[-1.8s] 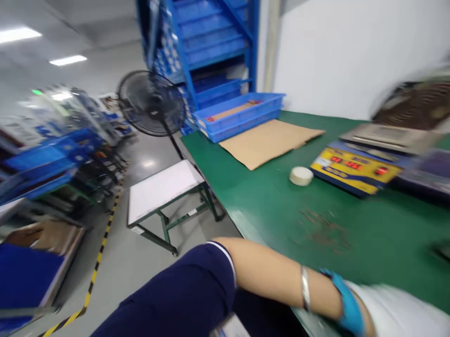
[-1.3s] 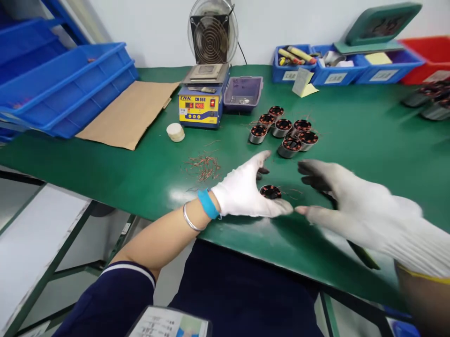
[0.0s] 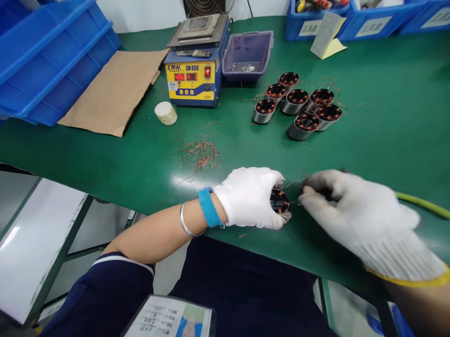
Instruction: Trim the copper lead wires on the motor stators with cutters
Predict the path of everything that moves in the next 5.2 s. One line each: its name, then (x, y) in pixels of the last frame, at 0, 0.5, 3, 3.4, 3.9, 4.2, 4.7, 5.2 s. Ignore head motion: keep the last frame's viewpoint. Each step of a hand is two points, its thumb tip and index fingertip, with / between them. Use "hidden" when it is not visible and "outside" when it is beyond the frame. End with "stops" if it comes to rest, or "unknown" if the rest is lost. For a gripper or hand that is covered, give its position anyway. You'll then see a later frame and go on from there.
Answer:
copper-wound motor stator: (279, 200) (278, 194) (302, 213) (293, 189) (281, 202) (287, 207) (273, 187) (275, 187)
left hand: (288, 213)/(278, 195) (288, 210)/(274, 183) (322, 244)/(279, 226) (308, 199)/(287, 178) (294, 206)/(291, 173) (303, 240)/(286, 208) (270, 196)/(271, 183) (275, 193)/(272, 186)
right hand: (302, 187)/(306, 192) (299, 199)/(290, 180) (310, 193)/(308, 202) (312, 191)/(315, 198) (301, 201)/(302, 209) (307, 196)/(304, 199) (318, 168)/(321, 165) (286, 194)/(282, 193)

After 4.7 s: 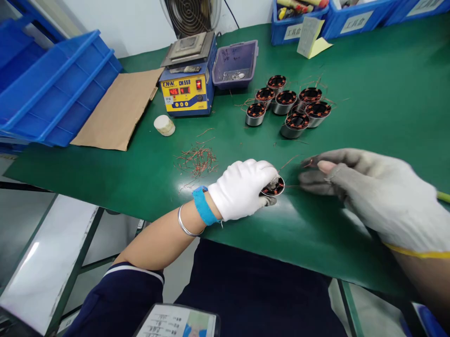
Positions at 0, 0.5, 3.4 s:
copper-wound motor stator: (272, 187) (273, 188) (285, 184)
left hand: (269, 196)/(270, 184) (274, 193)/(270, 186) (291, 167)/(273, 162)
right hand: (313, 165)/(316, 162) (283, 193)/(281, 193) (289, 190)/(298, 197)

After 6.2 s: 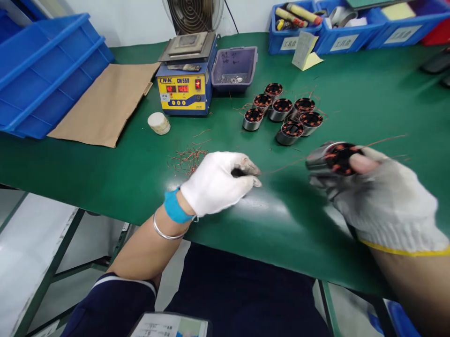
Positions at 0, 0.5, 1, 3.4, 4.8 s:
copper-wound motor stator: (333, 162) (273, 195) (266, 196) (256, 187) (259, 189)
green-handled wire cutters: (362, 191) (362, 191) (362, 191) (321, 225) (310, 206)
left hand: (248, 178)/(257, 178) (285, 210)/(271, 189) (282, 209)/(263, 195) (263, 190)/(260, 186) (264, 195)/(260, 188)
right hand: (335, 152)/(329, 154) (273, 191)/(266, 190) (305, 174)/(302, 167) (293, 225)/(282, 225) (295, 219)/(284, 214)

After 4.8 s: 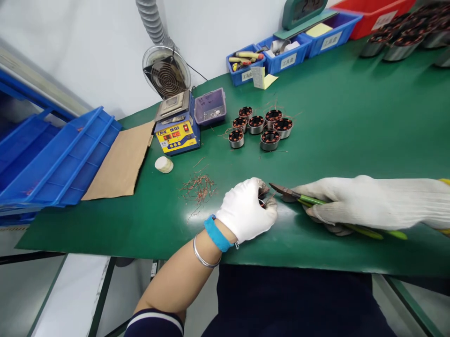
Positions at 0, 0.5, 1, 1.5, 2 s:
green-handled wire cutters: (308, 199) (319, 208) (308, 197) (308, 194) (320, 204)
left hand: (269, 201)/(263, 195) (276, 200)/(269, 189) (277, 196)/(268, 191) (276, 194)/(267, 187) (276, 194)/(267, 187)
right hand: (304, 216)/(296, 214) (305, 213)/(311, 223) (295, 209)/(294, 205) (304, 208)/(294, 200) (312, 217)/(302, 208)

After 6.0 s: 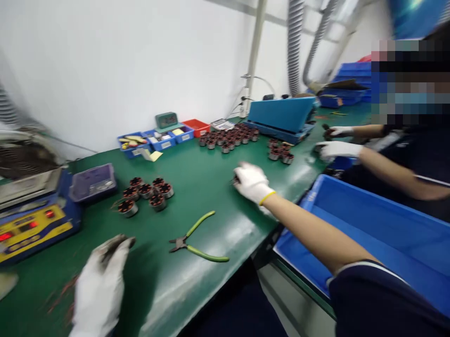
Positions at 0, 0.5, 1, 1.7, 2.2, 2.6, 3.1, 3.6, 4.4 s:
copper-wound motor stator: (157, 202) (157, 202) (157, 202) (157, 202) (157, 202) (159, 237) (160, 257) (169, 249) (167, 254)
right hand: (227, 187)/(230, 179) (231, 161)/(238, 154) (236, 152)/(241, 147) (203, 182)/(199, 169) (176, 204)/(170, 193) (164, 239)/(160, 236) (192, 230)/(187, 219) (160, 255)/(161, 263) (177, 238)/(182, 241)

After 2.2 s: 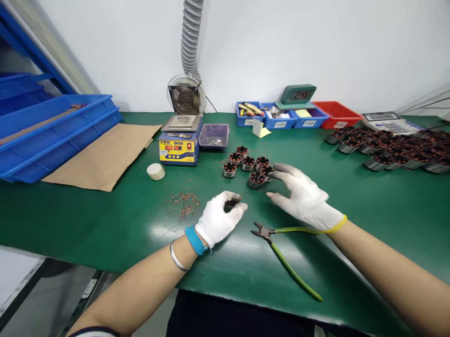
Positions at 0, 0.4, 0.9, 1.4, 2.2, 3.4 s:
copper-wound motor stator: (257, 180) (247, 211) (242, 229) (248, 227) (247, 231) (241, 228)
left hand: (243, 205)/(240, 201) (251, 222)/(237, 197) (251, 241)/(243, 216) (251, 238)/(251, 217) (254, 237)/(247, 219) (248, 240)/(242, 215)
right hand: (268, 192)/(266, 176) (247, 215)/(243, 209) (277, 229)/(272, 213) (249, 230)/(245, 236) (262, 225)/(263, 231) (255, 228)/(256, 231)

